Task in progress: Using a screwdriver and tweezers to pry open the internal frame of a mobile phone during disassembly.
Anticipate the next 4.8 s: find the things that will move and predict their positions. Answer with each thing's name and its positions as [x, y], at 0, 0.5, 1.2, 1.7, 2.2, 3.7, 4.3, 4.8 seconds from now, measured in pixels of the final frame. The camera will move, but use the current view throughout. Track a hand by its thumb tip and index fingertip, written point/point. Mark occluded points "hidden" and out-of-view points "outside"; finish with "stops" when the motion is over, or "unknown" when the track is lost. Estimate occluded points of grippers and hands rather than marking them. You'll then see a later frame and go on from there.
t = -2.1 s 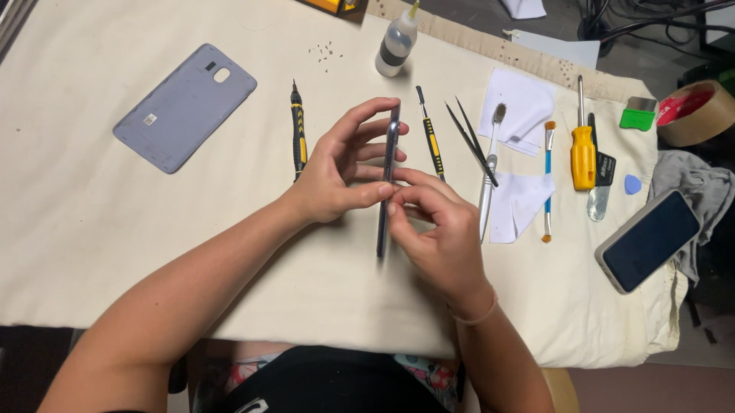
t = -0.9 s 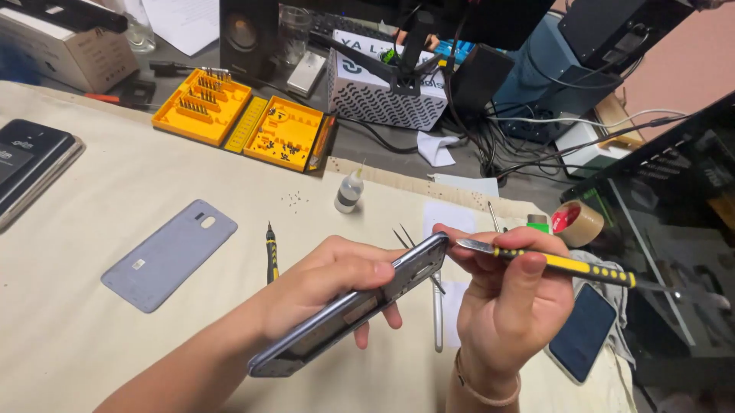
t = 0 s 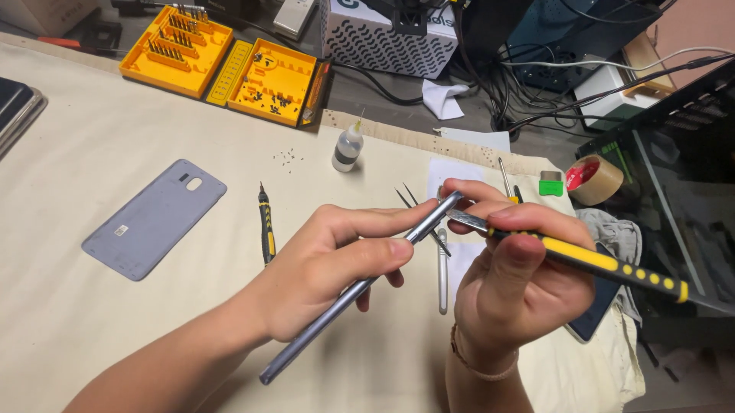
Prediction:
gray-blue smartphone without back cover: [362, 287] [363, 291] [367, 284] [365, 283] [358, 256] [295, 197] stops
yellow and black metal pry tool: [583, 258] [602, 258] [566, 226] [555, 197] [592, 206] [505, 282] [478, 245] [483, 232]
left hand: [405, 248]/[445, 206] [409, 253]/[447, 216] [412, 247]/[432, 206] [408, 252]/[427, 207] [383, 219]/[428, 176] [177, 139]/[368, 116] [189, 160]/[346, 114] [178, 139]/[367, 119]
right hand: [533, 241]/[503, 222] [547, 236]/[524, 217] [505, 206]/[490, 210] [499, 198]/[482, 203] [553, 198]/[520, 197] [432, 242]/[416, 244] [409, 222]/[399, 226] [422, 227]/[406, 233]

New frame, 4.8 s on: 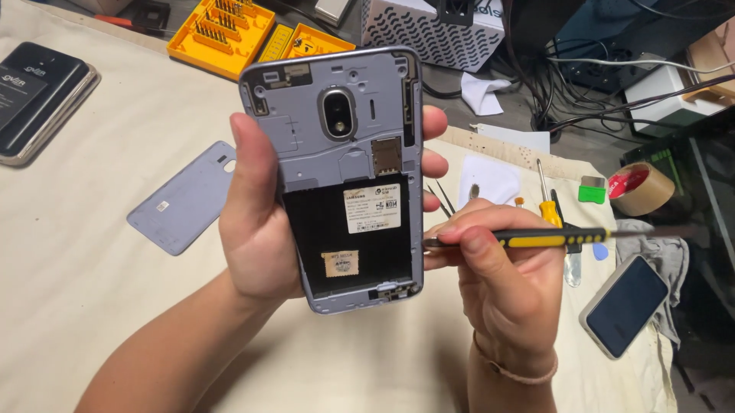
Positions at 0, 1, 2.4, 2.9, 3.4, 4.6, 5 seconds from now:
gray-blue smartphone without back cover: [345, 184] [332, 174] [216, 178] [246, 157] [232, 154] [249, 157] [246, 169]
yellow and black metal pry tool: [537, 239] [525, 230] [463, 247] [458, 231] [455, 245] [434, 236] [456, 250]
left hand: [239, 122]/[421, 112] [215, 104]/[407, 98] [88, 328]/[210, 77] [127, 220]/[241, 59] [108, 246]/[208, 51] [149, 268]/[240, 72] [145, 291]/[162, 76]
right hand: [469, 228]/[450, 233] [479, 224]/[449, 228] [401, 232]/[403, 213] [401, 211]/[410, 214] [388, 224]/[395, 230] [368, 226]/[378, 229] [419, 196]/[366, 176]

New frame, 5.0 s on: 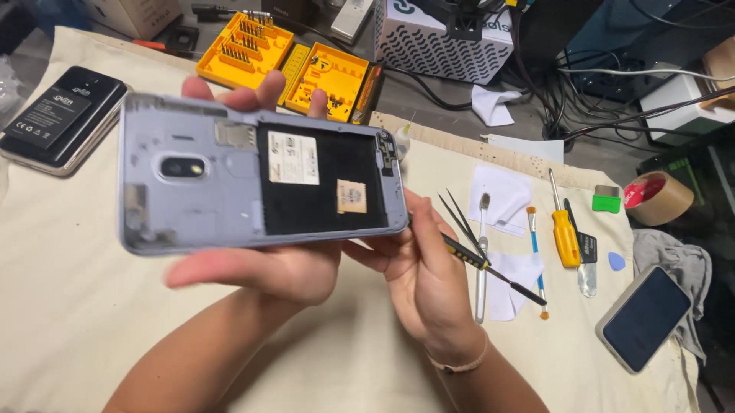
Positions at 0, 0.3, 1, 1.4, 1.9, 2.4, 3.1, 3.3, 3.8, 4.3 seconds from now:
gray-blue smartphone without back cover: [264, 176] [425, 174] [406, 245] [406, 259] [397, 239] [395, 229] [380, 219] [379, 218] stops
yellow and black metal pry tool: [459, 251] [566, 213] [580, 293] [629, 257] [582, 260] [555, 223] [543, 214] [542, 222] [518, 222] [467, 250]
left hand: [177, 279]/[195, 95] [259, 296]/[375, 138] [410, 186]/[396, 195] [406, 180]/[408, 181] [394, 191]/[372, 206] [392, 196]/[366, 212] [419, 193]/[366, 169] [416, 192]/[365, 171] [415, 186]/[367, 164] [410, 198]/[377, 171]
right hand: [424, 200]/[374, 182] [504, 177]/[498, 160] [544, 232]/[564, 216] [571, 238]/[526, 230] [509, 228]/[491, 219] [496, 209]/[476, 206] [492, 201]/[468, 202] [484, 206]/[468, 204] [467, 195]/[463, 183] [423, 217]/[411, 223]

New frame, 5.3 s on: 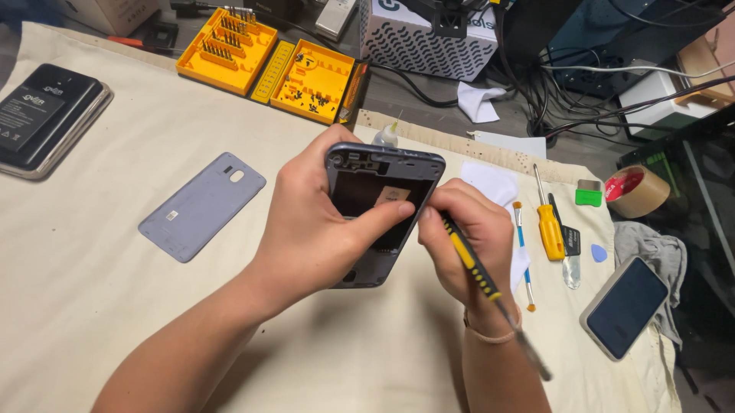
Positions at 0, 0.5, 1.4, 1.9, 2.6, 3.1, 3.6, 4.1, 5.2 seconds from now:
gray-blue smartphone without back cover: [377, 216] [338, 186] [323, 182] [307, 170] [315, 179] [300, 163] [296, 164] [232, 150] [212, 146]
yellow and black metal pry tool: [467, 255] [484, 274] [466, 299] [497, 276] [534, 294] [525, 272] [509, 243] [441, 275] [415, 285]
left hand: [409, 203]/[369, 181] [363, 141]/[333, 114] [334, 139]/[317, 102] [169, 83]/[375, 98] [197, 83]/[379, 118] [177, 82]/[363, 91] [160, 106]/[311, 84] [69, 152]/[252, 68] [65, 166]/[206, 71]
right hand: [426, 208]/[420, 224] [416, 253]/[392, 259] [409, 252]/[396, 249] [445, 228]/[438, 185] [489, 271]/[445, 247] [479, 248]/[441, 240] [474, 216]/[443, 206] [381, 258]/[370, 250] [370, 256]/[363, 249]

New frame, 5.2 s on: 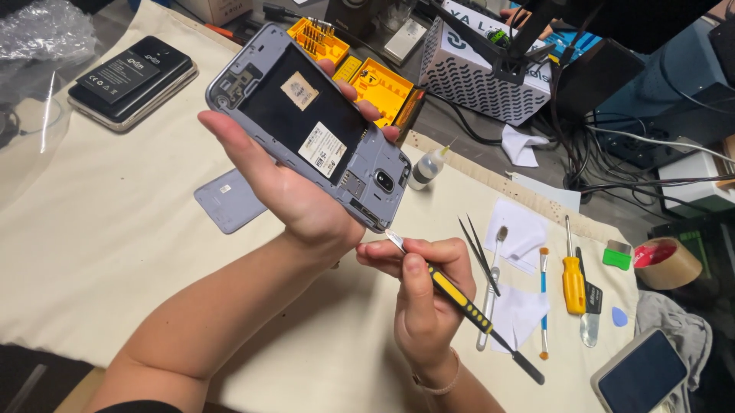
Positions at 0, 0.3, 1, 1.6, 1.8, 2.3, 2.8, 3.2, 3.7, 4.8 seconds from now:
gray-blue smartphone without back cover: [316, 128] [327, 134] [480, 252] [439, 244] [442, 246] [452, 262] [454, 265] [447, 253] [441, 249] [399, 195]
yellow and black metal pry tool: [454, 294] [477, 295] [589, 278] [595, 293] [586, 294] [625, 307] [629, 306] [611, 298] [590, 277] [575, 251]
left hand: [201, 119]/[329, 66] [217, 122]/[339, 72] [467, 218]/[478, 150] [460, 184]/[488, 192] [466, 188]/[494, 202] [478, 217]/[491, 233] [479, 218]/[497, 238] [474, 195]/[498, 215] [466, 194]/[488, 209] [310, 95]/[443, 101]
right hand: [417, 258]/[410, 251] [461, 249]/[449, 222] [543, 225]/[537, 205] [560, 236]/[559, 220] [546, 241]/[545, 214] [605, 276]/[543, 259] [600, 269]/[546, 265] [579, 260]/[534, 263] [563, 244]/[515, 250] [548, 229]/[497, 245]

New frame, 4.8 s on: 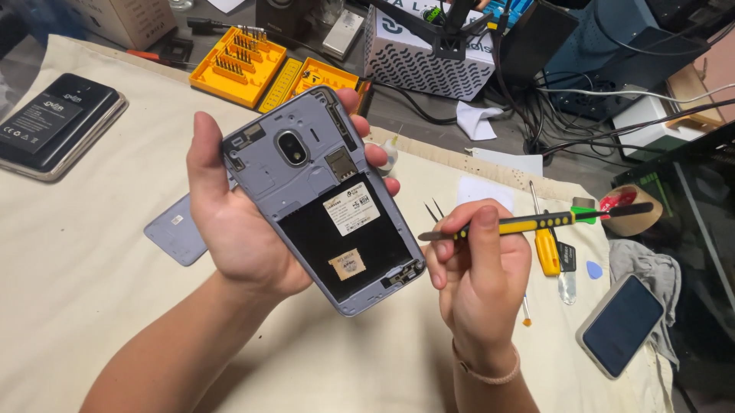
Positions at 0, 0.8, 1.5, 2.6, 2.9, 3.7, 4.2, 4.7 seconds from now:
gray-blue smartphone without back cover: [325, 204] [329, 208] [334, 205] [341, 199] [294, 168] [283, 179] [293, 235] [292, 256]
yellow and black metal pry tool: [519, 225] [535, 263] [517, 236] [507, 223] [487, 227] [462, 233] [464, 241] [463, 271]
left hand: [203, 118]/[351, 99] [191, 139]/[352, 111] [218, 145]/[360, 114] [232, 134]/[358, 103] [159, 142]/[263, 69] [123, 191]/[238, 81] [123, 295]/[274, 160] [116, 330]/[294, 194]
right hand: [490, 208]/[446, 232] [492, 240]/[456, 253] [475, 217]/[441, 238] [507, 209]/[463, 210] [466, 201]/[436, 185] [392, 238]/[405, 205] [393, 244]/[406, 205] [421, 229]/[415, 208]

